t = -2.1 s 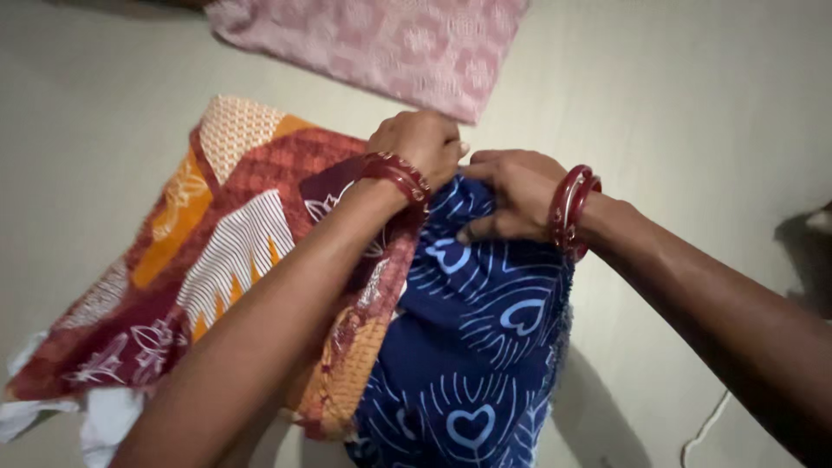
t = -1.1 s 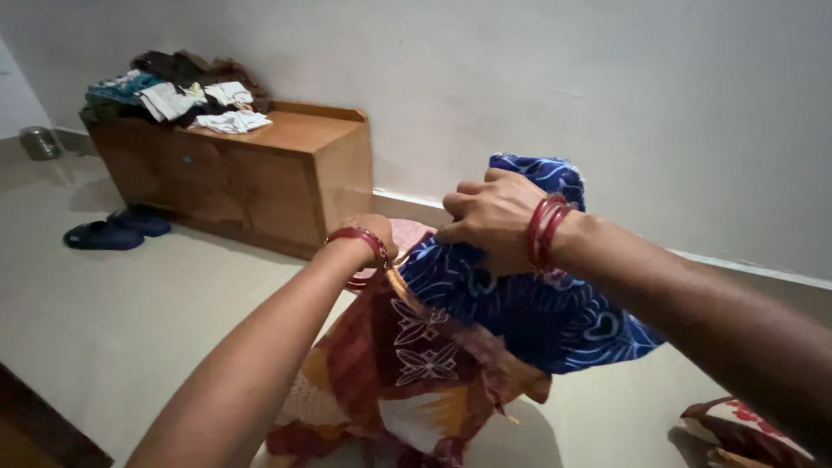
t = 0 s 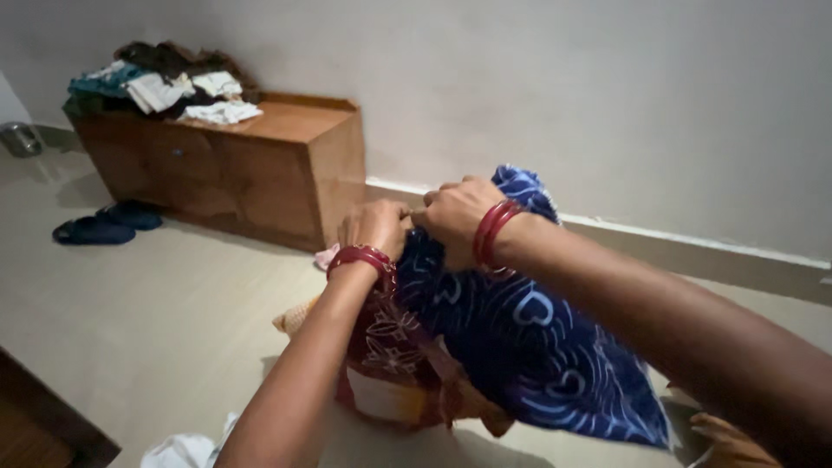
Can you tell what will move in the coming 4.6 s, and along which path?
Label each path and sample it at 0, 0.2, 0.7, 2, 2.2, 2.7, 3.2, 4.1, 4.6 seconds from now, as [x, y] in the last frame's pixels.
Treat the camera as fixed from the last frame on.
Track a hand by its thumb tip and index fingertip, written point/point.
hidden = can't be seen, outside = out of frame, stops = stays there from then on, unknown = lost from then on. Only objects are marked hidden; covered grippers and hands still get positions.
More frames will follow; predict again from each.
orange and maroon patchwork pillowcase: [390, 364] [381, 369] [383, 353] [395, 345] [428, 294] [437, 325] [423, 341] [436, 342] [448, 340]
blue heart-patterned pillow: [533, 325] [512, 332] [512, 313] [483, 290] [491, 218] [391, 431] [349, 464] outside [353, 424]
left hand: [412, 218]/[415, 211] [394, 221]/[393, 218] [397, 253]/[397, 256] [384, 193]/[397, 187] [375, 170]/[388, 158] [303, 332]/[305, 333] [310, 412]/[310, 373] [318, 416]/[290, 415] [336, 355]/[322, 336]
right hand: [455, 256]/[426, 224] [430, 254]/[418, 225] [443, 221]/[429, 199] [467, 239]/[463, 210] [488, 178]/[461, 139] [343, 394]/[342, 354] [367, 359]/[380, 353] [355, 357]/[363, 358] [357, 306]/[367, 310]

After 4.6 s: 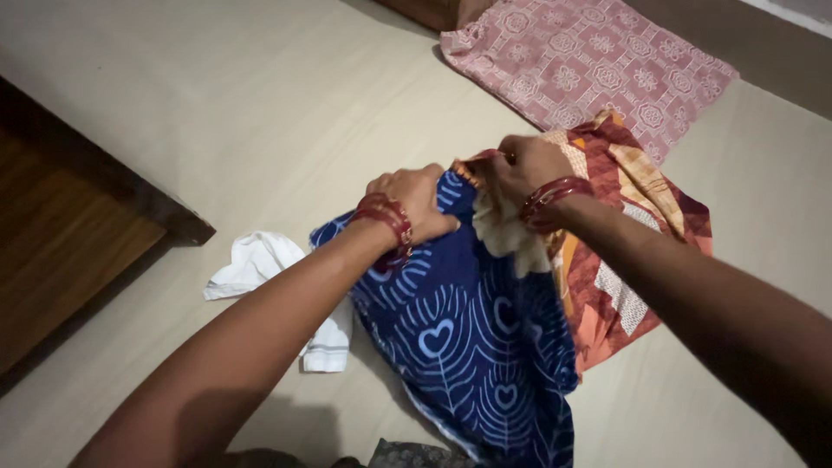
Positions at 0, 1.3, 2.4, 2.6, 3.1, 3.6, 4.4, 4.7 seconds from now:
orange and maroon patchwork pillowcase: [618, 241] [564, 213] [538, 192] [533, 192] [502, 187] [480, 203] [450, 234] [416, 240]
blue heart-patterned pillow: [462, 325] [447, 329] [376, 203] [366, 185] [347, 166] [336, 154] [354, 71] [327, 31]
left hand: [453, 227]/[434, 187] [444, 267]/[449, 268] [383, 269]/[411, 245] [367, 251]/[378, 236] [402, 252]/[393, 250] [356, 258]/[341, 253] [275, 190]/[266, 186] [264, 160]/[245, 164]
right hand: [495, 151]/[504, 158] [519, 316]/[518, 318] [437, 272]/[446, 280] [408, 258]/[411, 261] [401, 215]/[387, 205] [389, 202]/[378, 167] [395, 121]/[418, 127] [408, 83]/[423, 70]

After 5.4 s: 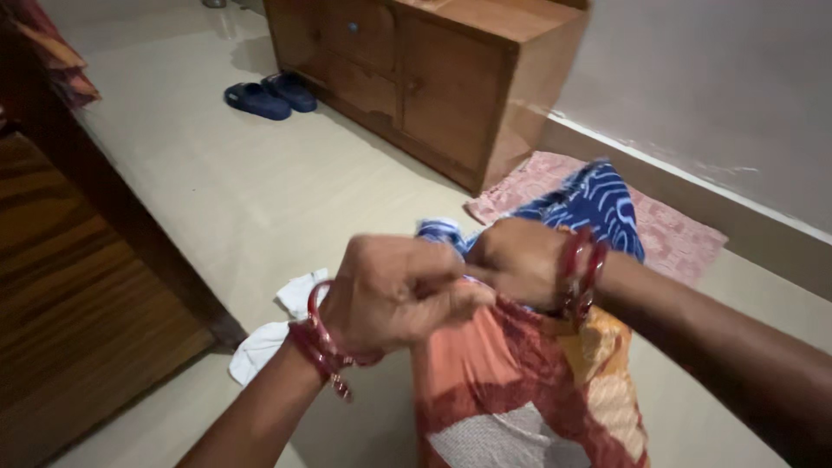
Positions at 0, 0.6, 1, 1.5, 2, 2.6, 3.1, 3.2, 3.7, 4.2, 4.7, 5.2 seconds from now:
orange and maroon patchwork pillowcase: [526, 396] [491, 416] [458, 418] [443, 410] [446, 417] [459, 406] [522, 388] [568, 391] outside outside outside outside
blue heart-patterned pillow: [572, 214] [569, 338] [547, 359] [489, 325] [510, 318] [386, 304] [422, 276] [465, 267] outside outside outside outside
left hand: [490, 298]/[448, 296] [464, 255]/[431, 274] [428, 256]/[392, 271] [442, 310]/[419, 302] [511, 355]/[476, 341] [506, 297]/[491, 312] [579, 264]/[567, 285] [647, 258]/[622, 285] outside outside outside outside
right hand: [462, 283]/[475, 281] [494, 330]/[491, 340] [461, 340]/[448, 341] [512, 343]/[526, 342] [532, 346]/[537, 360] [522, 308]/[528, 324] [588, 272]/[589, 283] [659, 264]/[652, 276] outside outside outside outside

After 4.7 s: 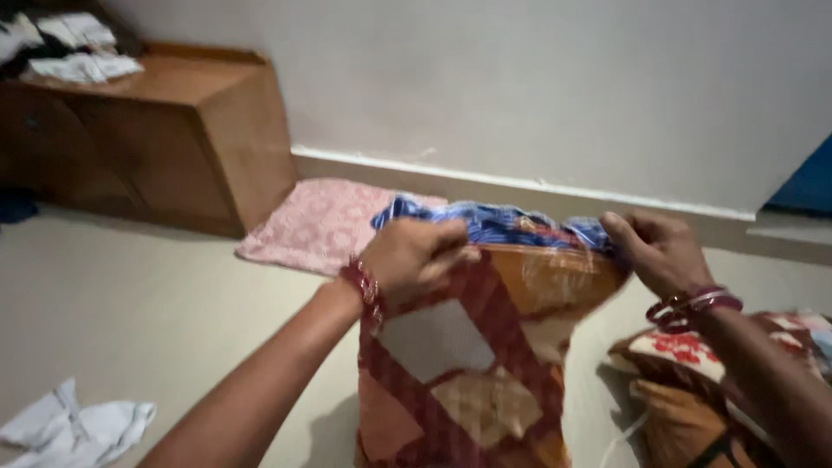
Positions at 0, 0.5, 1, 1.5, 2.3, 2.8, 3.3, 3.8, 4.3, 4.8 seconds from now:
orange and maroon patchwork pillowcase: [468, 358] [470, 374] [480, 270] [493, 324] [491, 315] [470, 341] [477, 350] [462, 352] [491, 298] [488, 302]
blue heart-patterned pillow: [501, 227] [502, 229] [510, 103] [505, 252] [506, 242] [498, 223] [520, 227] [523, 233] [544, 166] [528, 191]
left hand: [478, 258]/[455, 252] [485, 255]/[471, 246] [459, 130]/[443, 131] [447, 243]/[439, 239] [433, 223]/[440, 224] [421, 190]/[425, 204] [421, 240]/[428, 237] [389, 224]/[388, 220] [378, 189]/[376, 190] [376, 172]/[377, 167]
right hand: [606, 228]/[607, 228] [512, 291]/[509, 274] [562, 124]/[570, 137] [568, 294]/[564, 282] [573, 258]/[566, 242] [592, 258]/[579, 239] [600, 247]/[597, 245] [626, 304]/[616, 270] [698, 168]/[698, 177] [703, 178]/[692, 178]

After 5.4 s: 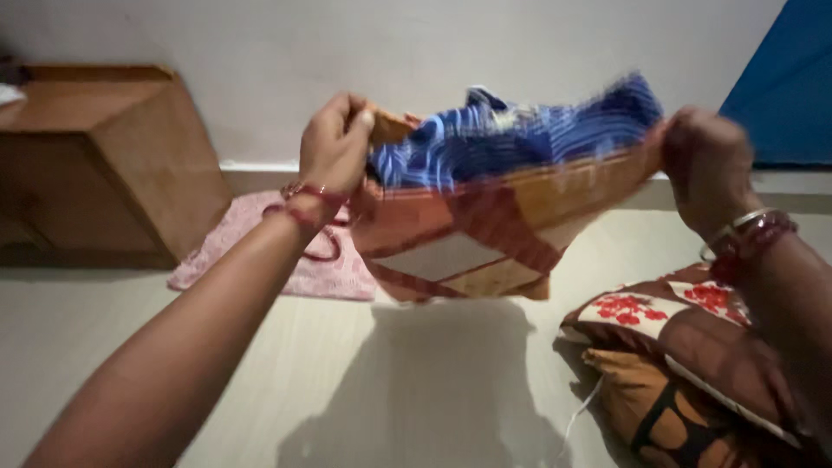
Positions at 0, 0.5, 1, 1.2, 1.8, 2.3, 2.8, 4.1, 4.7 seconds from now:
orange and maroon patchwork pillowcase: [474, 234] [450, 368] [441, 356] [444, 351] [433, 305] [448, 264] [428, 337] [410, 347] [418, 286]
blue heart-patterned pillow: [514, 140] outside outside outside [456, 432] [495, 330] [513, 280] [523, 313] [398, 322]
left hand: [366, 113]/[368, 117] [364, 284]/[371, 276] [402, 379]/[397, 364] [426, 450]/[432, 413] [410, 335]/[420, 335] [379, 215]/[390, 221] [325, 203]/[326, 198] [338, 235]/[326, 217] [374, 194]/[380, 190]
right hand: [655, 142]/[650, 148] [557, 293]/[558, 276] [511, 323]/[510, 311] [515, 375]/[510, 362] [502, 379]/[502, 348] [583, 258]/[586, 259] [607, 227]/[605, 221] [648, 178]/[645, 178] [436, 398]/[422, 303]

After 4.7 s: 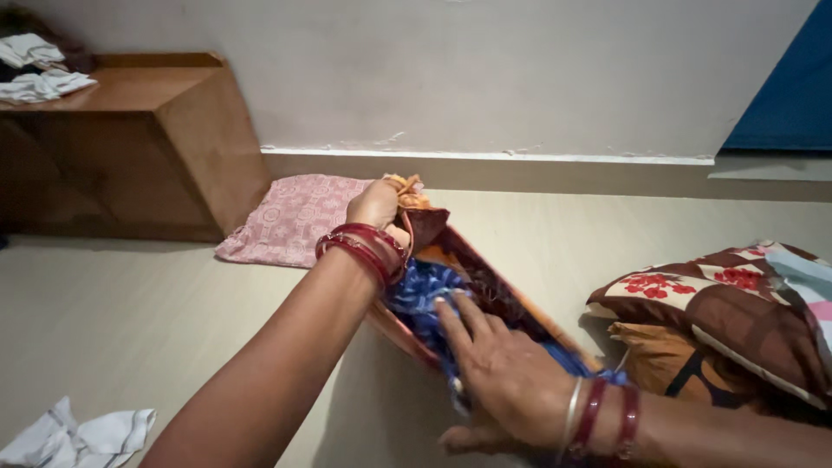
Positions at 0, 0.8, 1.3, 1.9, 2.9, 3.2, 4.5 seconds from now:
orange and maroon patchwork pillowcase: [449, 273] [500, 327] [505, 337] [499, 319] [489, 307] [489, 301] [498, 324]
blue heart-patterned pillow: [435, 299] [497, 212] [499, 222] [638, 225] [568, 179] [539, 183] [498, 206]
left hand: [406, 184]/[412, 180] [367, 192]/[368, 171] [428, 190]/[444, 203] [425, 169]/[438, 183] [433, 233]/[404, 222] [383, 166]/[369, 189] [475, 250]/[458, 163]
right hand: [467, 377]/[454, 287] [545, 264]/[518, 216] [546, 272]/[521, 230] [494, 227]/[528, 232] [604, 198]/[613, 151] [587, 180]/[589, 173] [547, 226]/[551, 231]

